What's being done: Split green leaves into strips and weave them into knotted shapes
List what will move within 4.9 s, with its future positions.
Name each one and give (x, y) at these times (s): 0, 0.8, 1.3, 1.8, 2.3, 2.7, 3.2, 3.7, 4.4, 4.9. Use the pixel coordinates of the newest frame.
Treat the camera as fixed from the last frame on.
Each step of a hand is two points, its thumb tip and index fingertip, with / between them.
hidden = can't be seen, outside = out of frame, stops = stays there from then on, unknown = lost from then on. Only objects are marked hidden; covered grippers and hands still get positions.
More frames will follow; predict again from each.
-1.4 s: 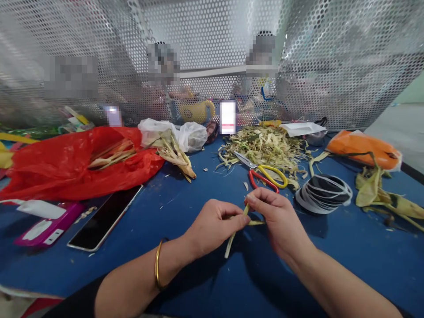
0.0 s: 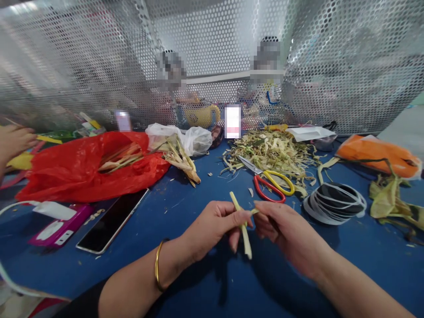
knotted green leaf strips: (242, 221) (242, 204) (239, 209) (238, 210) (246, 229) (248, 223) (250, 237) (249, 237) (239, 205) (236, 202)
left hand: (251, 210)/(252, 228) (250, 211)/(249, 204) (248, 210)/(246, 202) (248, 206)/(246, 205) (255, 228)/(254, 222) (258, 223)/(255, 223) (259, 221)/(248, 240) (260, 231)/(246, 249) (241, 201)/(242, 204) (242, 202)/(244, 204)
right hand: (256, 200)/(267, 221) (241, 229)/(234, 231) (236, 239)/(237, 252) (247, 212)/(252, 223) (247, 206)/(253, 215) (248, 204)/(255, 213) (246, 213)/(243, 216) (248, 208)/(252, 217) (243, 212)/(241, 217) (248, 216)/(248, 230)

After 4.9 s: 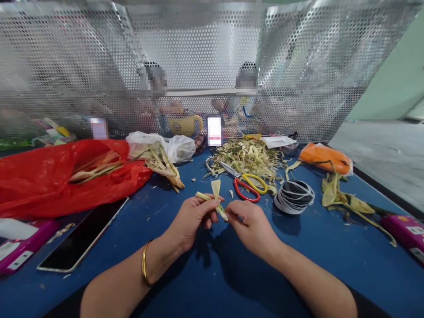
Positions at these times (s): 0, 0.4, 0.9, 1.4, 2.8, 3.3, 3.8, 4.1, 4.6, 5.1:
knotted green leaf strips: (217, 201) (218, 206) (198, 191) (186, 208) stops
long pale leaf strip: (291, 168) (291, 168) (291, 167) (318, 143) (236, 212) (228, 193) (224, 193) (234, 207) (236, 201) (226, 189)
left hand: (222, 200)/(224, 202) (223, 203)/(224, 205) (197, 196)/(198, 193) (191, 173)/(189, 166) (249, 223)/(239, 222) (234, 203)/(231, 213) (226, 196)/(225, 209) (236, 209)/(237, 204) (234, 208)/(229, 215) (224, 198)/(223, 204)
right hand: (227, 213)/(227, 225) (227, 210)/(224, 215) (302, 163)/(294, 162) (317, 147)/(312, 149) (235, 209)/(241, 211) (226, 211)/(230, 212) (235, 203)/(240, 210) (237, 207)/(241, 213) (245, 194)/(243, 197) (250, 191)/(245, 181)

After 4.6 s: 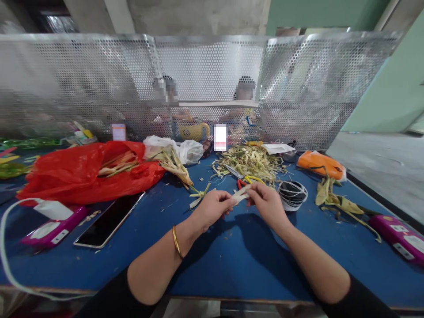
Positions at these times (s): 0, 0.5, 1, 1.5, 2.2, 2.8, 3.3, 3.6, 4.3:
long pale leaf strip: (240, 195) (231, 185) (227, 178) (218, 170) (220, 173) (209, 177) (209, 178) (200, 174) (210, 180)
red and yellow handled scissors: (246, 181) (243, 183) (257, 182) (251, 183) (249, 203) (265, 216) (271, 204) (264, 170) (243, 178)
left hand: (238, 200)/(234, 206) (229, 192)/(228, 198) (225, 185)/(224, 192) (218, 176)/(218, 182) (222, 178)/(221, 183) (216, 172)/(216, 179) (216, 171)/(216, 177) (206, 165)/(208, 172) (215, 172)/(218, 178)
right hand: (248, 190)/(245, 193) (252, 190)/(247, 182) (249, 184)/(248, 176) (242, 188)/(242, 175) (237, 202)/(237, 198) (254, 215)/(252, 207) (265, 210)/(266, 204) (258, 173)/(263, 171) (247, 174)/(252, 170)

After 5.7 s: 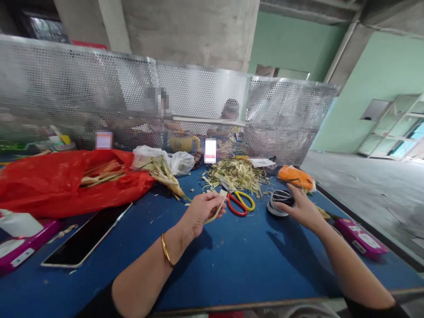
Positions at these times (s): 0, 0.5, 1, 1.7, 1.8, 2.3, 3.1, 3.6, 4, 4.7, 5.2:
long pale leaf strip: (220, 201) (229, 206) (233, 180) (227, 191) (234, 196) (235, 201) (226, 192) (230, 191) (227, 190) (229, 192) (224, 190)
left hand: (226, 198)/(227, 200) (232, 210)/(228, 202) (204, 177)/(198, 175) (231, 200)/(227, 205) (234, 204)/(230, 209) (234, 205)/(230, 208) (230, 201)/(225, 205) (231, 202)/(229, 208) (231, 200)/(228, 205) (233, 203)/(228, 207) (228, 202)/(226, 203)
right hand: (276, 200)/(282, 184) (229, 206)/(234, 212) (245, 187)/(247, 193) (230, 200)/(233, 206) (228, 201)/(234, 204) (235, 197)/(239, 195) (234, 204)/(232, 209) (233, 208)/(227, 211) (230, 205)/(232, 209) (230, 205)/(236, 206) (232, 204)/(228, 206)

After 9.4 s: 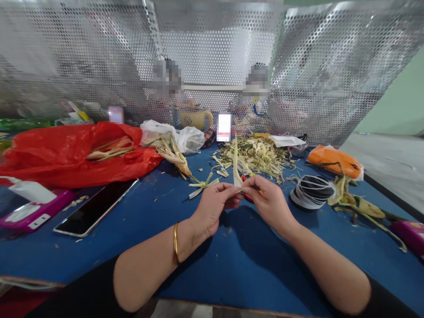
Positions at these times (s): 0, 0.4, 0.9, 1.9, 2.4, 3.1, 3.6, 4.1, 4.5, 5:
long pale leaf strip: (236, 174) (239, 175) (236, 174) (241, 178) (241, 178) (244, 182) (242, 182) (232, 177) (233, 175) (237, 177)
right hand: (244, 187)/(243, 192) (245, 189)/(244, 193) (243, 189)/(240, 191) (243, 190)/(244, 193) (242, 190)/(246, 191) (239, 190)/(245, 194) (246, 186)/(249, 182) (243, 190)/(240, 193) (244, 189)/(243, 193) (243, 190)/(246, 192)

